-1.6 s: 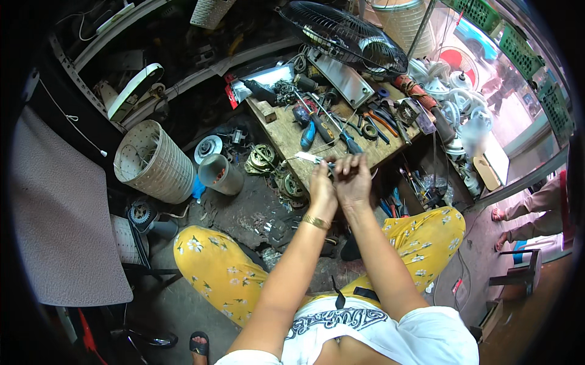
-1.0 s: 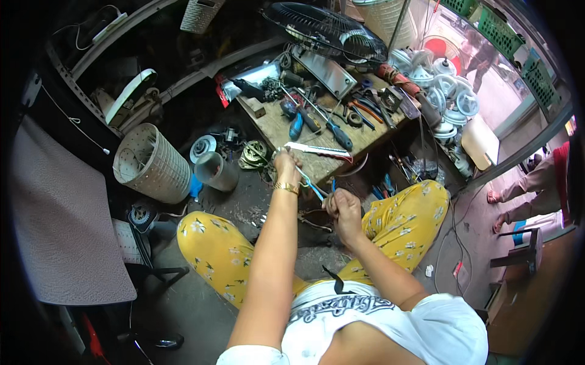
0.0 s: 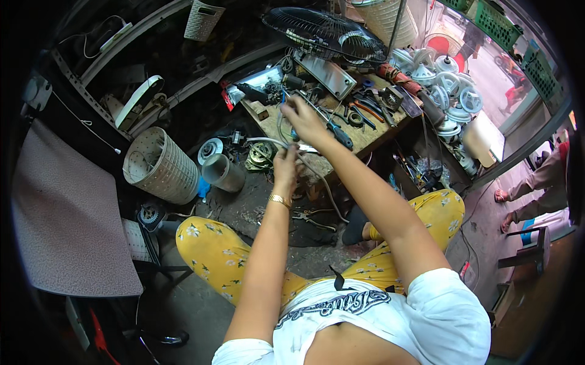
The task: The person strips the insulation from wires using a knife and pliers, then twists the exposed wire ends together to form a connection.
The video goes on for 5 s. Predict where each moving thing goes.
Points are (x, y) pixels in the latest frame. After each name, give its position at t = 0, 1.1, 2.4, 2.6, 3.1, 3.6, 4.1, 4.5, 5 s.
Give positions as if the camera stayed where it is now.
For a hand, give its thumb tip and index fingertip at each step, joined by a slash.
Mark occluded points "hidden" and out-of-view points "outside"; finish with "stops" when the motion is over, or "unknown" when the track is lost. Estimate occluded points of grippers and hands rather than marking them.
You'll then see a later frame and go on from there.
grey sheathed cable with coloured wires: (297, 155) (288, 152) (274, 158) (286, 153) (286, 153) (285, 144) stops
red utility knife: (315, 151) (308, 149) (302, 141) (302, 141) (291, 142) (266, 131) (264, 135) (264, 137) (268, 138)
left hand: (294, 145)/(299, 146) (255, 129)/(261, 137) (260, 130)/(258, 133) (259, 129)/(258, 136) (260, 118)/(263, 129) (268, 115)/(266, 121) stops
right hand: (285, 108)/(287, 105) (319, 159)/(319, 154) (308, 121)/(310, 120) (336, 97)/(350, 87) (310, 152)/(311, 144) (289, 138)/(288, 134) (288, 142)/(287, 138) (290, 144)/(288, 140) (295, 147)/(293, 144)

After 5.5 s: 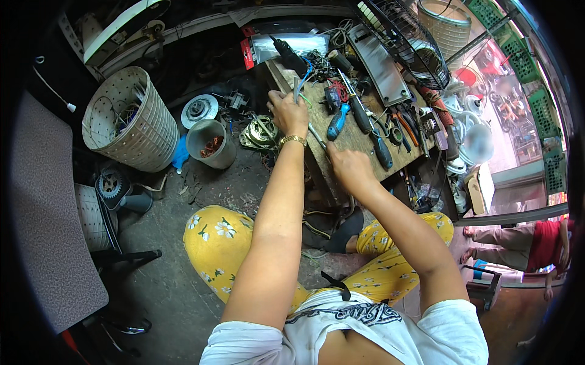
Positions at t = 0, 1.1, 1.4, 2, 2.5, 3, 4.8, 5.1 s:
grey sheathed cable with coloured wires: (316, 136) (322, 143) (322, 145) (324, 150) (323, 153) (325, 154) (273, 151) (285, 158)
red utility knife: (340, 157) (357, 179) (360, 184) (367, 195) (364, 202) (370, 212) (369, 164) (369, 164)
left hand: (301, 97)/(297, 98) (301, 97)/(297, 98) (301, 96)/(296, 98) (301, 95)/(295, 98) (298, 95)/(292, 100) (299, 94)/(293, 99) (235, 118)/(242, 129) (222, 133)/(235, 129)
right hand: (339, 159)/(334, 147) (355, 180)/(350, 168) (359, 184)/(355, 175) (363, 197)/(357, 184) (361, 203)/(356, 189) (364, 213)/(361, 197) (333, 130)/(317, 158) (318, 185)/(310, 207)

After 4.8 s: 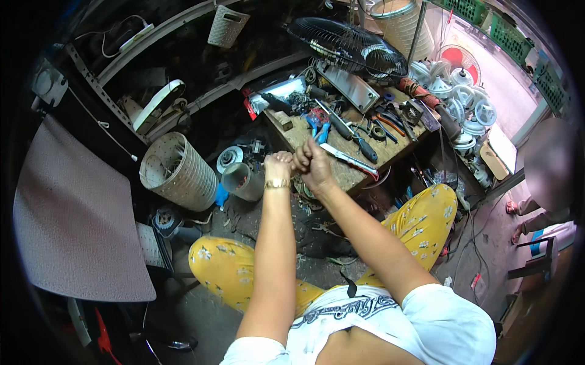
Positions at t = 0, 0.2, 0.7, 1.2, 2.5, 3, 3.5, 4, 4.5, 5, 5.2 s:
grey sheathed cable with coloured wires: (292, 162) (311, 173) (322, 241) (334, 165) (342, 159) (350, 137) (370, 157) (353, 168) (348, 157) (333, 161) (331, 158)
red utility knife: (351, 161) (351, 161) (351, 161) (351, 161) (351, 161) (351, 161) (351, 161) (351, 161) (351, 161) (359, 151) (363, 151)
left hand: (271, 150)/(276, 155) (270, 167)/(279, 163) (263, 194)/(274, 193) (316, 167)/(309, 159) (266, 108)/(274, 107) (280, 97)/(288, 95) (288, 123)/(295, 122) (307, 128)/(314, 129) (310, 135)/(303, 133) (306, 146)/(310, 151) (303, 143)/(311, 153)
right hand: (312, 135)/(309, 154) (316, 173)/(318, 192) (408, 231)/(411, 258) (305, 99)/(303, 112) (391, 216)/(389, 214) (404, 203)/(401, 214) (450, 191)/(448, 194) (429, 212)/(426, 210) (411, 161)/(407, 159) (359, 158)/(361, 154) (360, 152)/(362, 147)

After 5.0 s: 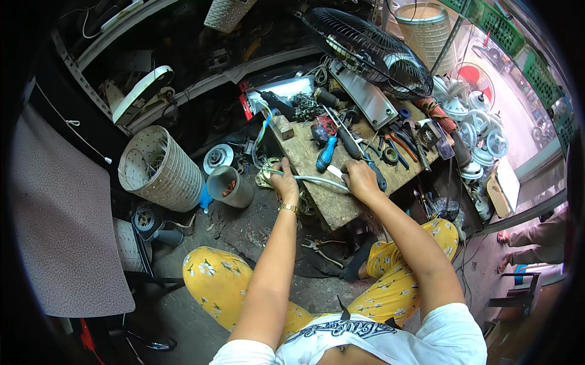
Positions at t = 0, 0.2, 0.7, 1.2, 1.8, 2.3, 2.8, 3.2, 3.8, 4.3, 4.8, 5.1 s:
grey sheathed cable with coloured wires: (313, 179) (311, 177) (312, 173) (302, 168) (302, 169) (307, 170) (319, 171) (318, 174) (343, 187) (343, 187) (308, 167) (307, 171)
red utility knife: (349, 180) (357, 182) (355, 198) (342, 165) (345, 167) (354, 171) (365, 186) (357, 184) (357, 184) (357, 184) (349, 176) (358, 186)
clear plastic fan blade: hidden hidden hidden hidden hidden hidden hidden (564, 190) (531, 205) (539, 202) hidden hidden
left hand: (281, 159)/(285, 164) (278, 156)/(287, 166) (290, 142)/(287, 148) (290, 141)/(288, 147) (293, 141)/(290, 144) (292, 142)/(287, 144) (298, 144)/(287, 145) (298, 156)/(258, 153) (501, 231)/(510, 176) (481, 205)/(480, 138) (286, 171)/(286, 173) (281, 162)/(285, 164)
right hand: (344, 177)/(346, 173) (345, 171)/(349, 165) (342, 185)/(338, 175) (312, 163)/(312, 162) (311, 168)/(313, 168) (319, 171)/(319, 169) (343, 176)/(347, 168) (451, 225)/(462, 202) (456, 294)/(458, 287) (462, 261)/(465, 253) (348, 173)/(348, 169) (330, 169)/(332, 158)

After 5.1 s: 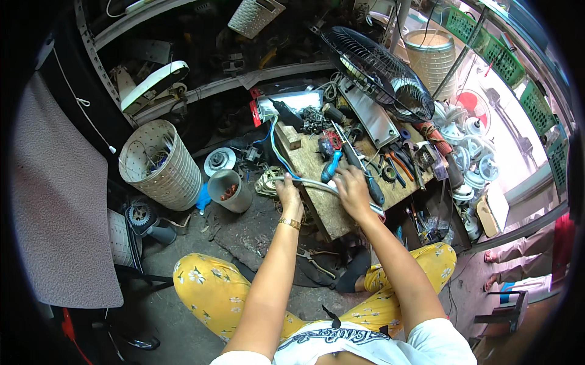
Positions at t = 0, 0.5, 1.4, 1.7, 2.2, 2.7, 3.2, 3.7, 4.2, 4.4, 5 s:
grey sheathed cable with coloured wires: (309, 182) (296, 221) (312, 265) (291, 238) (302, 214) (323, 208) (322, 205) (316, 202) stops
red utility knife: (356, 199) (355, 199) (355, 199) (355, 199) (355, 199) (355, 199) (350, 195) (357, 202) (351, 207) (352, 207) (354, 211)
left hand: (284, 171)/(288, 173) (240, 195)/(255, 190) (279, 247)/(284, 254) (268, 225)/(293, 213) (267, 179)/(274, 175) (303, 201)/(277, 195) (332, 210)/(297, 186) stops
right hand: (332, 181)/(335, 171) (254, 189)/(253, 193) (309, 279)/(309, 294) (285, 192)/(286, 214) (326, 234)/(319, 230) (342, 227)/(348, 225) (348, 194)/(350, 186) (339, 198)/(334, 190) (332, 204)/(328, 199) (331, 206)/(328, 201) (335, 210)/(331, 204)

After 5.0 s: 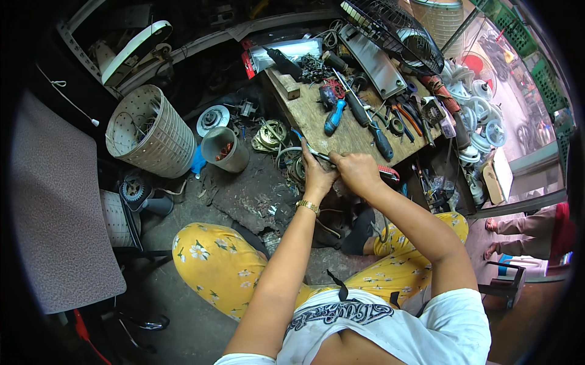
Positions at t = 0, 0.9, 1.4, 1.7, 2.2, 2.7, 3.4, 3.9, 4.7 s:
grey sheathed cable with coloured wires: (318, 156) (323, 157) (327, 153) (327, 152) (327, 151) (330, 152) (335, 154) (338, 156) (357, 172)
red utility knife: (362, 166) (371, 167) (369, 161) (370, 158) (374, 161) (379, 166) (386, 170) (388, 177) (395, 186)
left hand: (342, 167)/(300, 139) (343, 167)/(298, 145) (344, 170)/(316, 141) (344, 166)/(312, 138) (346, 166)/(312, 137) (349, 168)/(312, 137) (354, 170)/(312, 136) (340, 158)/(315, 134) (351, 167)/(350, 156)
right hand: (342, 165)/(337, 159) (349, 165)/(343, 157) (341, 156)/(336, 147) (340, 154)/(338, 148) (345, 159)/(345, 154) (352, 163)/(351, 157) (359, 167)/(360, 164) (363, 168)/(362, 165) (372, 175)/(372, 173)

